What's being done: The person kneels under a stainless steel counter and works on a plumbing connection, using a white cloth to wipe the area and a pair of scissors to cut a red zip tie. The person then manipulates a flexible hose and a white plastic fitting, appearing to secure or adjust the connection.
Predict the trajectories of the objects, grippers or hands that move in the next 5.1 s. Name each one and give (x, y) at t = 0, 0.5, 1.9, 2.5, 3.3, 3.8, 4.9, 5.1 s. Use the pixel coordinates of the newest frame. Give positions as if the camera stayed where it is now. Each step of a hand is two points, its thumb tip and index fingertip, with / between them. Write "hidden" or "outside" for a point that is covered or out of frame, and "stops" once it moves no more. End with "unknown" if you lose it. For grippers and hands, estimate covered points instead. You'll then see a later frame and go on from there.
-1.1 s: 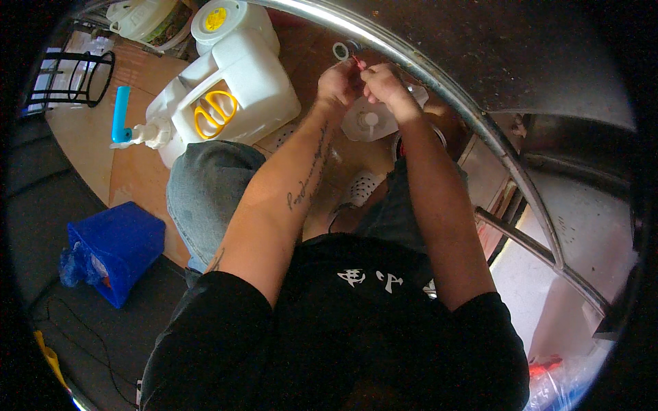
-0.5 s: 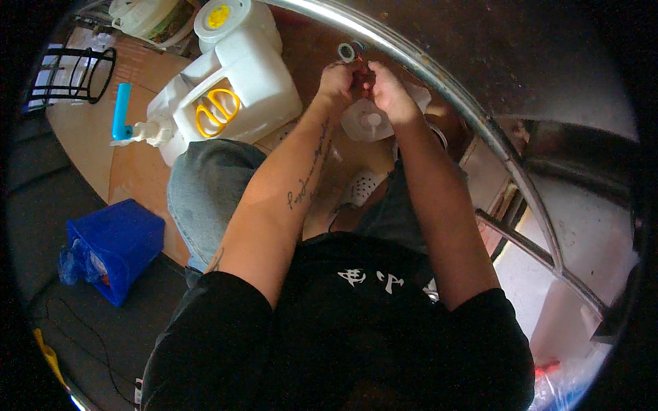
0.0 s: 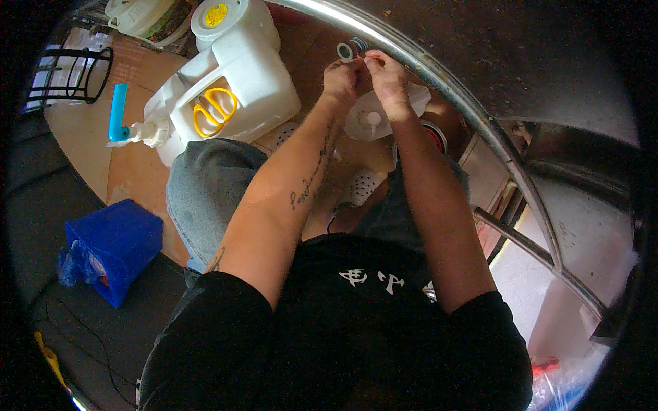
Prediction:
right hand: (365, 56)/(367, 51) (363, 57)/(363, 53) (367, 52)/(365, 52) (374, 52)/(370, 56) (363, 49)/(364, 52) (363, 44)/(364, 48) (371, 37)/(366, 43) (371, 36)/(368, 44)

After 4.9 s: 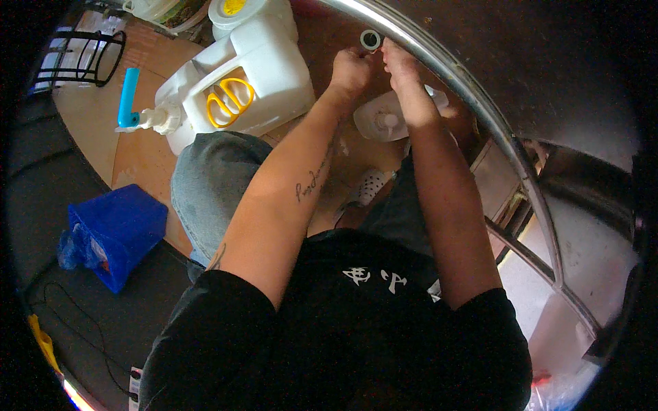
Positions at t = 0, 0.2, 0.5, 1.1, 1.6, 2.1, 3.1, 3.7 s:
grey flexible hose with round end fitting: (371, 40) (373, 40) (373, 38) (379, 50) (378, 53) (379, 55) (404, 42) (405, 51)
red zip tie: (378, 51) (380, 51) (379, 50) hidden hidden hidden (425, 38) (436, 38)
left hand: (372, 55)/(373, 57) (372, 52)/(376, 57) (371, 54)/(376, 56) (389, 57)/(374, 41) (386, 59)/(374, 49) (381, 63)/(372, 53) (411, 61)/(390, 43) (414, 66)/(399, 52)
right hand: (391, 38)/(386, 43) (391, 37)/(388, 44) (388, 38)/(385, 44) (398, 38)/(400, 38) (395, 43)/(393, 38) (389, 45)/(389, 43) (418, 43)/(419, 29) (418, 47)/(412, 34)

